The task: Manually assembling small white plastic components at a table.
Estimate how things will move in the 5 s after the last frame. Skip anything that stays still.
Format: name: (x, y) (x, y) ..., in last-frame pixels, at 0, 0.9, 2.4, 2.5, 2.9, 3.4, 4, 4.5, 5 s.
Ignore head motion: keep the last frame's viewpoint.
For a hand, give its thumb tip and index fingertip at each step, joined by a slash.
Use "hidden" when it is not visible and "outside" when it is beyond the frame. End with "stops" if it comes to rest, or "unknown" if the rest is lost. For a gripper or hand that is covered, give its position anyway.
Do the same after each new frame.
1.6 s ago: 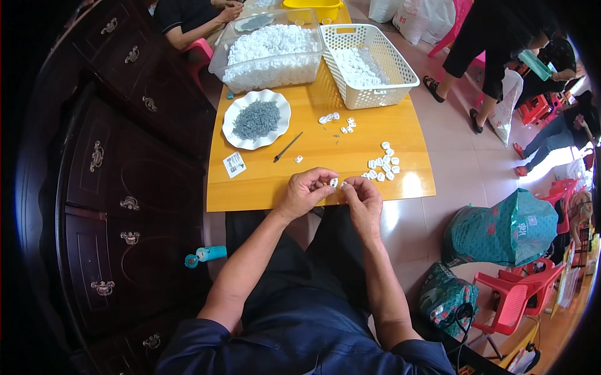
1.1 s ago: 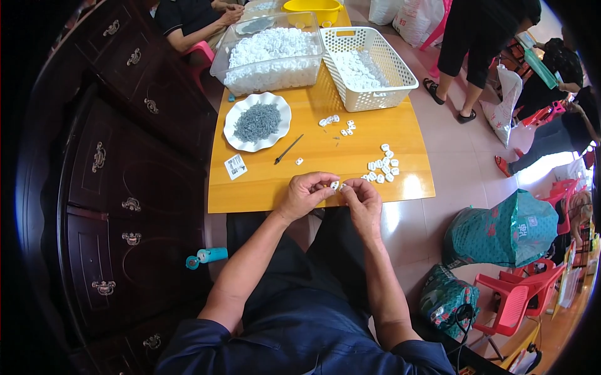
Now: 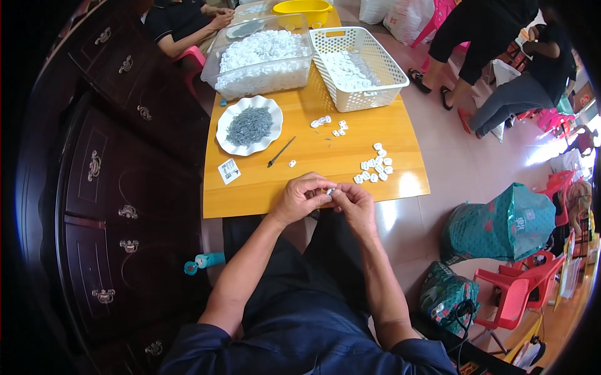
white plastic shell piece: (331, 191) (327, 190) (326, 195) (326, 195) (327, 193) (350, 187) (356, 178) stops
left hand: (329, 197)/(333, 187) (329, 198)/(331, 184) (329, 200)/(332, 188) (329, 200)/(333, 188) (329, 199)/(332, 188) (330, 162)/(326, 158) (333, 152)/(328, 150) (322, 168)/(317, 169) (324, 168)/(319, 169)
right hand: (335, 191)/(332, 189) (333, 190)/(329, 191) (335, 190)/(329, 202) (335, 190)/(329, 202) (337, 189)/(330, 200) (356, 183)/(352, 191) (371, 163)/(376, 170) (347, 134)/(346, 131) (344, 135)/(346, 135)

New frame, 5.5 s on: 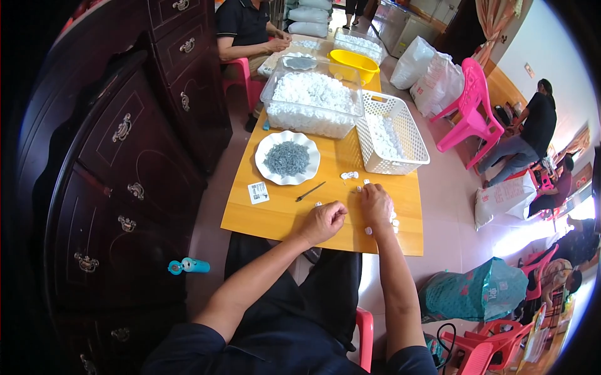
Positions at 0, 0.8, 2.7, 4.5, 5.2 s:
white plastic shell piece: hidden hidden hidden (350, 175) (330, 219)
left hand: (342, 216)/(341, 212) (340, 227)/(342, 226) (341, 232)/(344, 222) (351, 173)/(349, 169) (332, 220)/(332, 217)
right hand: (365, 189)/(366, 192) (354, 233)/(350, 231) (346, 238)/(350, 237) unknown

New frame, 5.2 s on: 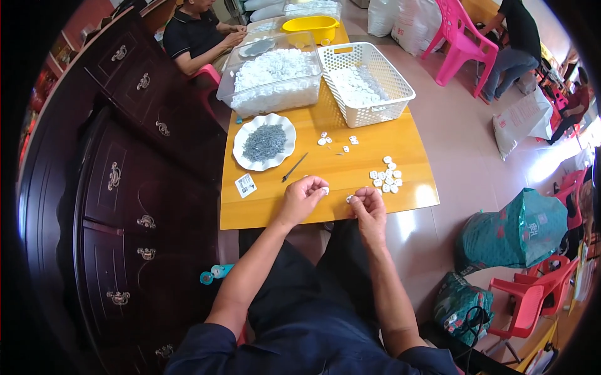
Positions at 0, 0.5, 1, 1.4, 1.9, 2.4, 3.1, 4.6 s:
white plastic shell piece: (325, 190) (319, 186) (337, 194) (343, 197) (331, 194) (340, 195) (327, 195) (327, 199)
left hand: (327, 191)/(327, 187) (321, 189)/(320, 183) (339, 198)/(338, 191) (343, 202)/(343, 192) (336, 198)/(333, 193) (338, 197)/(335, 197) (329, 201)/(332, 192) (328, 200)/(328, 199)

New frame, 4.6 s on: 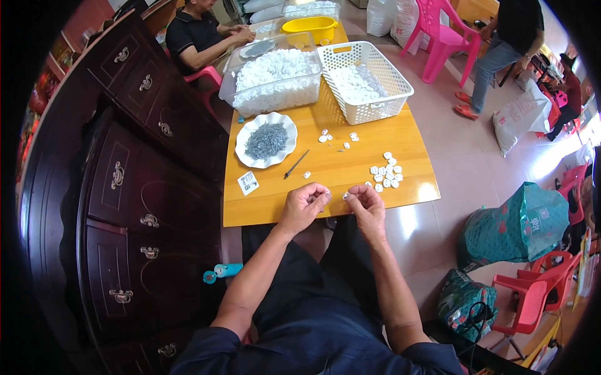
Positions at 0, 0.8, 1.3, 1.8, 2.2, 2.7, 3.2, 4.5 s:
white plastic shell piece: (328, 195) (335, 193) (336, 194) (337, 195) (338, 197) (340, 199) (343, 200) (357, 196)
left hand: (329, 196)/(329, 194) (334, 200)/(337, 188) (334, 200)/(338, 188) (335, 202)/(339, 189) (336, 202)/(339, 192) (344, 209)/(345, 189) (347, 205)/(348, 193) (360, 203)/(361, 190)
right hand: (349, 195)/(350, 192) (347, 197)/(348, 194) (346, 197)/(348, 195) (347, 198)/(348, 194) (345, 198)/(345, 195) (345, 198)/(341, 200) (354, 193)/(343, 199) (365, 192)/(356, 195)

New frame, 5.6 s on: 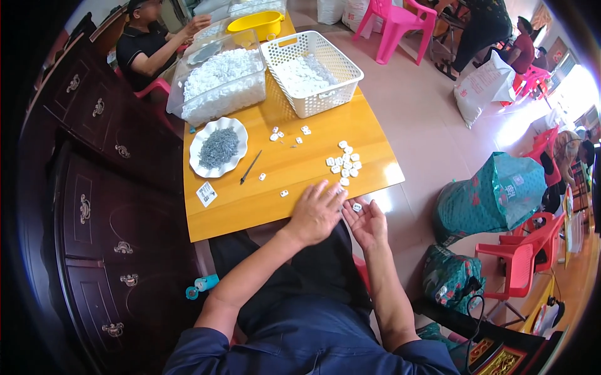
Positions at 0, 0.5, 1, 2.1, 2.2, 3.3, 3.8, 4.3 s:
bunch of assembled white plastic pieces: (345, 162) (346, 162) (347, 161) (362, 215) (361, 214) (371, 216) (373, 212) (320, 85)
left hand: (341, 215)/(345, 192) (353, 216)/(358, 196) (349, 209)/(349, 185) (358, 226)/(372, 211) (359, 226)/(373, 212) (368, 222)/(377, 208) (336, 222)/(341, 212) (317, 250)/(321, 244)
right hand: (372, 200)/(356, 198) (372, 198)/(360, 196) (370, 197)/(358, 195) (369, 195)/(357, 194) (370, 195)/(359, 194) (369, 198)/(360, 194) (380, 199)/(370, 195) (354, 58)/(351, 59)

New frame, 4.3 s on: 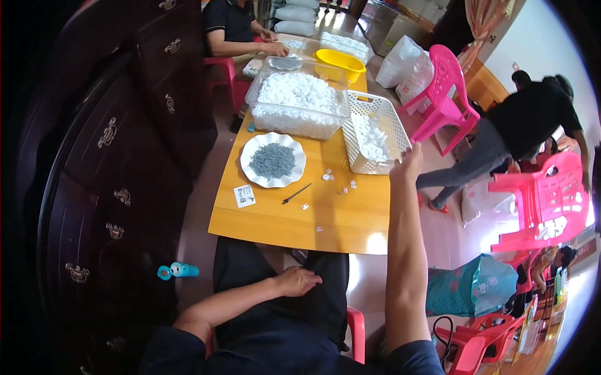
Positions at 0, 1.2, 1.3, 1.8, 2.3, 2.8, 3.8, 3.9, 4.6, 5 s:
left hand: (314, 285)/(320, 280) (303, 277)/(309, 269) (303, 277)/(309, 270) (305, 279)/(309, 274) (292, 199)/(292, 184) (313, 208)/(316, 189) (290, 98)/(282, 88) (287, 91)/(278, 85) (293, 109)/(284, 98) (298, 100)/(283, 92)
right hand: (415, 142)/(410, 140) (328, 178)/(327, 167) (326, 183)/(324, 171) (360, 222)/(361, 210) (345, 232)/(343, 226) (341, 231)/(341, 225) stops

